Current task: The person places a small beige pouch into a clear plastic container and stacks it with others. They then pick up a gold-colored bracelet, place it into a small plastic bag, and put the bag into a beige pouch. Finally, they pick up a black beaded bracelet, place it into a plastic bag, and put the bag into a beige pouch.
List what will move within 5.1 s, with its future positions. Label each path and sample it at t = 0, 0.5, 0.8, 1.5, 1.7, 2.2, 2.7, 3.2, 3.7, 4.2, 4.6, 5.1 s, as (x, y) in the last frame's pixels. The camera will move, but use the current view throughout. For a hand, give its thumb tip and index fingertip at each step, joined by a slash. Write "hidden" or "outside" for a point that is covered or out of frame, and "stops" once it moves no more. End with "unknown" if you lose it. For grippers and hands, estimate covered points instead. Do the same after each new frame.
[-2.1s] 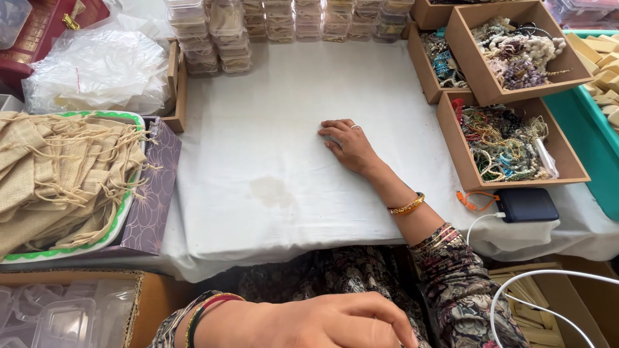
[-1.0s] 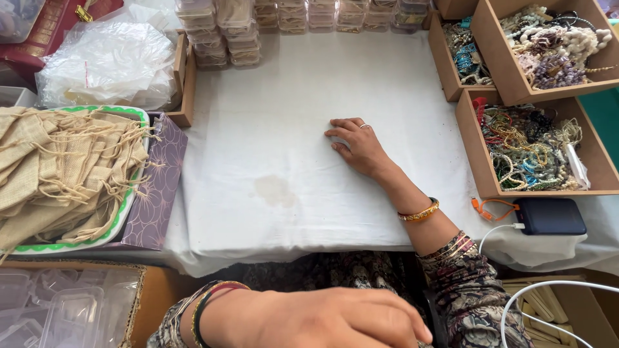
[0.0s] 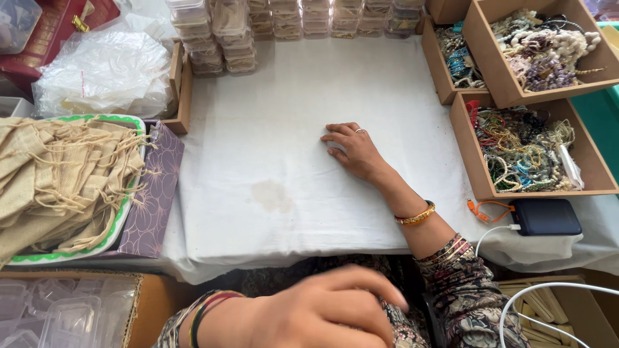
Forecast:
black beaded bracelet: (528, 124) (528, 124) (528, 124) (528, 124) (528, 124) (566, 109) (591, 64) (362, 89) (349, 119) (351, 118) (347, 112) (334, 112)
right hand: (329, 151)/(323, 139) (332, 147)/(326, 136) (334, 151)/(329, 139) (457, 122)/(463, 104) (527, 138)/(544, 120) (557, 124)/(569, 121) (612, 67)/(607, 70) (413, 59)/(412, 57) (363, 121)/(363, 109) (358, 123)/(355, 119) (346, 137)/(346, 126) (343, 140)/(338, 130)

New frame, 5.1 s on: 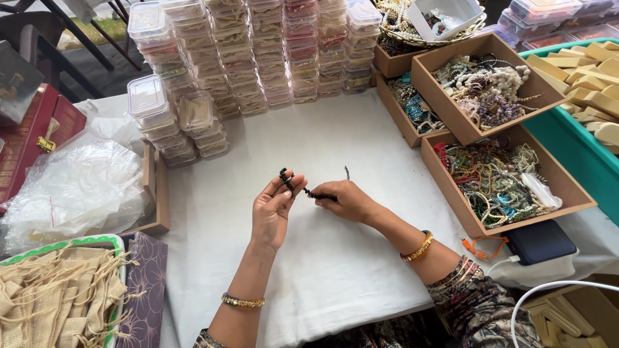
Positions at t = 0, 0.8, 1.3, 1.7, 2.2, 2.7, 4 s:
left hand: (288, 193)/(291, 173) (287, 189)/(290, 177) (297, 207)/(301, 191) (308, 207)/(313, 207) (305, 202)/(315, 200) (297, 197)/(308, 181) (304, 206)/(301, 178)
right hand: (319, 202)/(312, 194) (311, 215)/(299, 200) (317, 192)/(309, 190) (317, 187)/(315, 184) (317, 194)/(319, 190) (312, 195)/(305, 191) (308, 195)/(312, 204)

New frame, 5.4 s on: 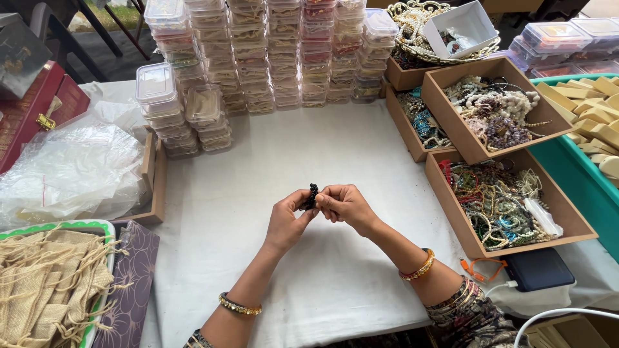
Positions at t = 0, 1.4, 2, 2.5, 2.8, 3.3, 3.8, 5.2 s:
black beaded bracelet: (311, 197) (309, 195) (313, 207) (313, 206) (314, 206) (312, 206) (312, 202) (342, 189)
left hand: (318, 209)/(318, 197) (311, 204)/(317, 193) (310, 219)/(314, 210) (308, 209)/(312, 204) (305, 206)/(309, 204) (302, 202)/(316, 194) (305, 211)/(312, 191) (251, 192)/(251, 189)
right hand: (318, 193)/(321, 207) (315, 219)/(302, 183) (312, 225)/(294, 196) (308, 221)/(294, 199) (310, 214)/(297, 195) (320, 211)/(300, 197) (321, 188)/(300, 189) (330, 187)/(323, 187)

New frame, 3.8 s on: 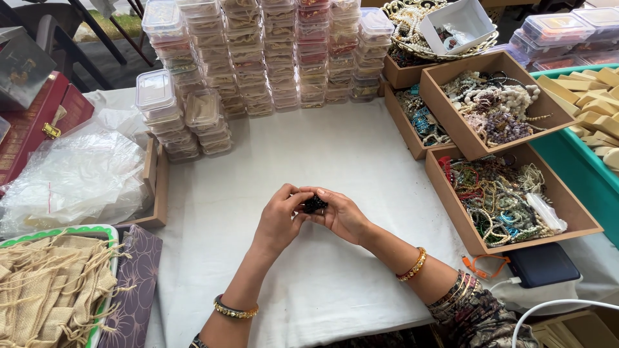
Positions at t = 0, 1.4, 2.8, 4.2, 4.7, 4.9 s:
black beaded bracelet: (312, 204) (343, 190) (340, 195) (339, 193) hidden hidden
left hand: (306, 213)/(312, 193) (250, 196)/(250, 192) (157, 161)/(154, 171) (286, 191)/(287, 181) (292, 187)/(291, 176) (289, 182)/(284, 169)
right hand: (321, 189)/(300, 191) (331, 188)/(323, 189) (329, 194)/(322, 196) (338, 175)/(324, 185) (323, 199)/(320, 203) (323, 199)/(324, 206)

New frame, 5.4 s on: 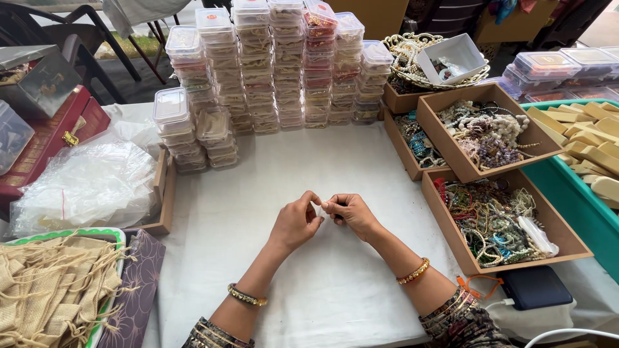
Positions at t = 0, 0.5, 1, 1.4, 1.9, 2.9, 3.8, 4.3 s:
black beaded bracelet: hidden hidden (336, 200) (329, 206) (325, 215) (318, 220) (311, 212) (304, 211)
small clear plastic zip bag: (320, 210) (315, 209) (291, 202) (291, 203) (315, 217) (311, 219) (307, 213) (308, 214)
left hand: (324, 220)/(317, 209) (310, 205)/(305, 208) (309, 217)/(315, 210) (312, 217)/(317, 207) (316, 222)/(321, 214) (303, 219)/(318, 212) (314, 221)/(321, 212) (314, 221)/(322, 213)
right hand: (323, 202)/(328, 211) (320, 205)/(326, 215) (338, 189)/(329, 186) (326, 214)/(322, 199) (322, 217)/(321, 214) (321, 223)/(320, 221) (314, 217)/(313, 207) (316, 214)/(313, 212)

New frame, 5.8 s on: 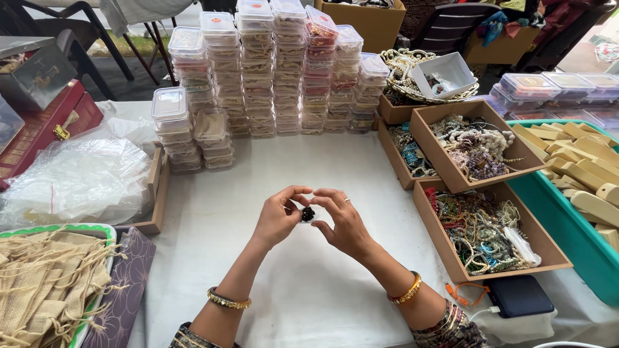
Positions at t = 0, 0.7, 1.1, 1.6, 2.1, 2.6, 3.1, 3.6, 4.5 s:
black beaded bracelet: (307, 214) (313, 221) (308, 209) (308, 222) (312, 209) (311, 209) (327, 219) (316, 211) (314, 218)
small clear plastic zip bag: (306, 214) (313, 209) (305, 203) (311, 210) (309, 199) (311, 201) (321, 209) (317, 204) (315, 215)
left hand: (297, 212)/(309, 193) (310, 202)/(310, 203) (303, 199)/(303, 202) (308, 200)/(309, 205) (301, 192)/(308, 198) (324, 217)/(320, 196) (325, 214)/(322, 200) (310, 198)/(308, 200) (309, 219)/(305, 207)
right hand: (312, 222)/(313, 207) (319, 210)/(321, 196) (318, 214)/(318, 197) (317, 220)/(316, 194) (320, 217)/(324, 185) (323, 211)/(322, 196) (330, 203)/(330, 200) (332, 199)/(332, 198) (322, 222)/(318, 202)

